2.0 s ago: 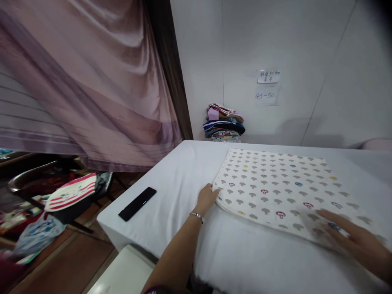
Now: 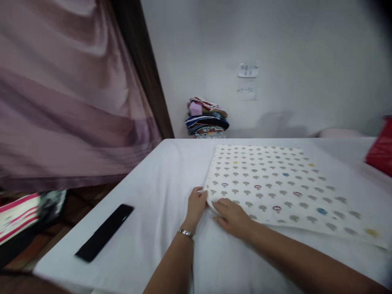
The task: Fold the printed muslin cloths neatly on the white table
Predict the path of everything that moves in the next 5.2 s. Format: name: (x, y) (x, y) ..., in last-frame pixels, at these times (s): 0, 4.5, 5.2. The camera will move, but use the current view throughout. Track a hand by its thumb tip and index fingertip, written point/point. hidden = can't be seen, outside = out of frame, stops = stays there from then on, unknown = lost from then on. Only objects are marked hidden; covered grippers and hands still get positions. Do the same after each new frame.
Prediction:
white mushroom-print muslin cloth: (273, 180) (259, 163) (257, 176)
left hand: (206, 192)/(204, 188) (214, 166)/(215, 162) (213, 204)/(212, 200)

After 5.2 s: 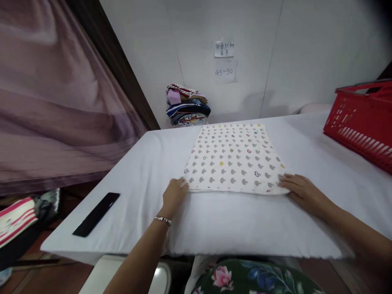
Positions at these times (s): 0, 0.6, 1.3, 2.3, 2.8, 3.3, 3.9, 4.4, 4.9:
left hand: (186, 184)/(186, 181) (227, 188)/(229, 189) (227, 186)/(227, 188) (228, 189)/(233, 187) (224, 186)/(228, 187) (226, 185)/(231, 186) (225, 180)/(230, 181) (226, 188)/(230, 189) (226, 186)/(229, 188)
right hand: (289, 192)/(278, 185) (265, 191)/(258, 191) (268, 188)/(261, 188) (272, 190)/(262, 187) (266, 190)/(260, 190) (270, 188)/(263, 192) (270, 183)/(264, 186) unknown

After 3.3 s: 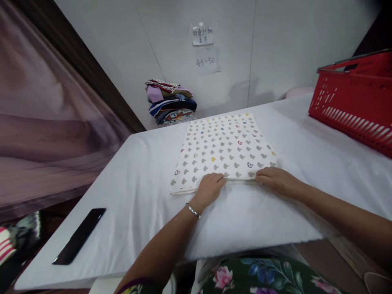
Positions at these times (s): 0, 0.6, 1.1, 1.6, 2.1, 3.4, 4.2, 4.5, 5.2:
left hand: (220, 182)/(225, 181) (218, 177)/(223, 176) (220, 185)/(225, 185) (220, 183)/(223, 184) (219, 179)/(221, 179) (230, 179)/(232, 179) (229, 178)/(231, 177) (229, 179)/(234, 179) (233, 177)/(237, 177)

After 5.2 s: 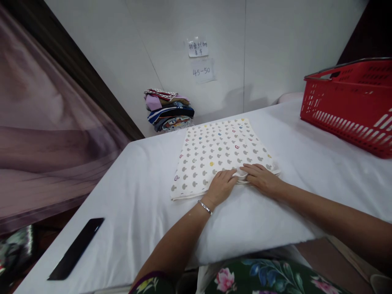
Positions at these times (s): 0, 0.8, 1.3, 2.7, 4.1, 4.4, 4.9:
white mushroom-print muslin cloth: (221, 154) (221, 155) (221, 155) (221, 154) (221, 148) stops
left hand: (232, 181)/(236, 181) (234, 183)/(234, 185) (234, 182)/(236, 178) (237, 189)/(242, 182) (234, 176)/(231, 175) (233, 173)/(231, 174) (234, 176)/(232, 179)
right hand: (250, 181)/(246, 182) (254, 181)/(251, 183) (254, 184)/(251, 187) (253, 180)/(250, 183) (249, 167)/(245, 168) (248, 170)/(245, 171) (250, 171)/(247, 173)

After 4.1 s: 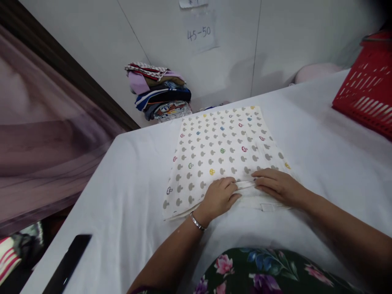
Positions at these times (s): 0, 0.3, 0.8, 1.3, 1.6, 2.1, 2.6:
left hand: (240, 195)/(237, 191) (240, 193)/(236, 192) (242, 201)/(238, 204) (243, 204)/(242, 200) (241, 196)/(243, 195) (245, 204)/(245, 204) (244, 210)/(246, 207)
right hand: (261, 187)/(255, 185) (260, 191)/(255, 190) (265, 199)/(260, 200) unknown

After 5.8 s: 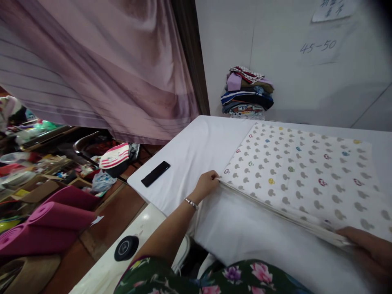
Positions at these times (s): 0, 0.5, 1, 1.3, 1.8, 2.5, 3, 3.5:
white mushroom-print muslin cloth: (297, 170) (298, 172) (298, 177) (299, 179) (301, 179) (301, 178) (302, 179) (301, 173)
left hand: (216, 181)/(219, 180) (215, 183)/(221, 183) (226, 196)/(234, 194) (248, 209)/(247, 205) (245, 195)/(244, 195) (245, 202)/(244, 202) (242, 204)/(246, 203) (241, 196)/(243, 198)

